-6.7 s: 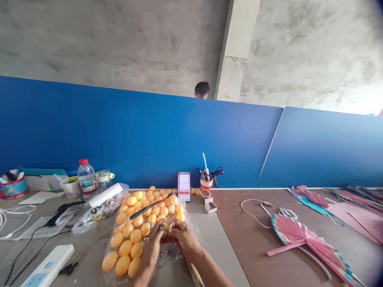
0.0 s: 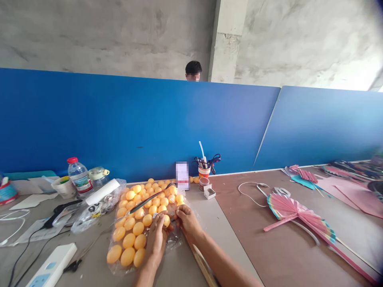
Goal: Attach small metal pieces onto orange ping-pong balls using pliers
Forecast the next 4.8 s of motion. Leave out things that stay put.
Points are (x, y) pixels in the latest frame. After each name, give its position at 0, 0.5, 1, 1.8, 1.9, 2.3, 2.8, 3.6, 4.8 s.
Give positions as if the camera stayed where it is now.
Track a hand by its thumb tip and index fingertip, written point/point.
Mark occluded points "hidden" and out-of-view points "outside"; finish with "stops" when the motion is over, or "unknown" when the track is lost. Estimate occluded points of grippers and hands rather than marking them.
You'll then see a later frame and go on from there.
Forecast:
right hand: (175, 212)/(177, 213) (174, 212)/(174, 211) (171, 216)/(173, 218) (171, 218)/(172, 219) (171, 220)/(172, 220) (170, 220)/(172, 221) (169, 219)/(172, 223) (169, 220)/(172, 223) (168, 219)/(174, 220)

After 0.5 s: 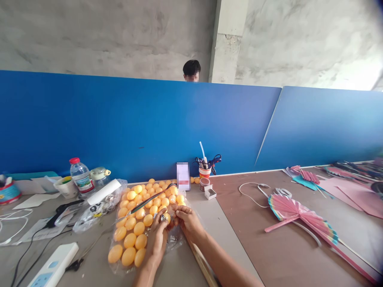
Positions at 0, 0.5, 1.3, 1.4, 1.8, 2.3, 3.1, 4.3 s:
right hand: (175, 212)/(174, 211) (171, 216)/(174, 218) (171, 218)/(173, 219) (171, 220)/(172, 220) (170, 220)/(172, 221) (170, 219)/(172, 223) (169, 219)/(173, 223) (169, 219)/(175, 220)

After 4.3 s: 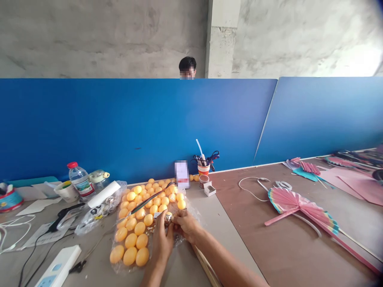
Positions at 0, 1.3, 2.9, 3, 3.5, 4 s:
wooden-handled hammer: (197, 253) (197, 247) (191, 241) (190, 239) (190, 243) (187, 247)
right hand: (168, 218)/(174, 219) (184, 224)/(180, 213) (170, 220)/(170, 216) (172, 215)/(173, 216) (172, 212)/(170, 228) (168, 212)/(169, 234)

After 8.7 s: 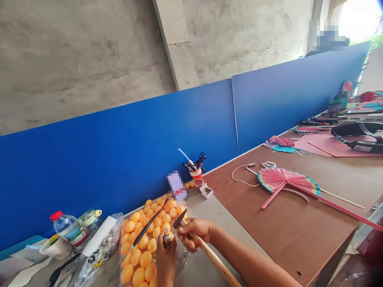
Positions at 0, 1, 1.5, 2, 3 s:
wooden-handled hammer: (205, 248) (206, 251) (203, 251) (203, 256) (203, 258)
right hand: (177, 234)/(180, 241) (175, 237)/(180, 243) (182, 231)/(182, 232) (182, 240)/(185, 242) (182, 241)/(181, 240)

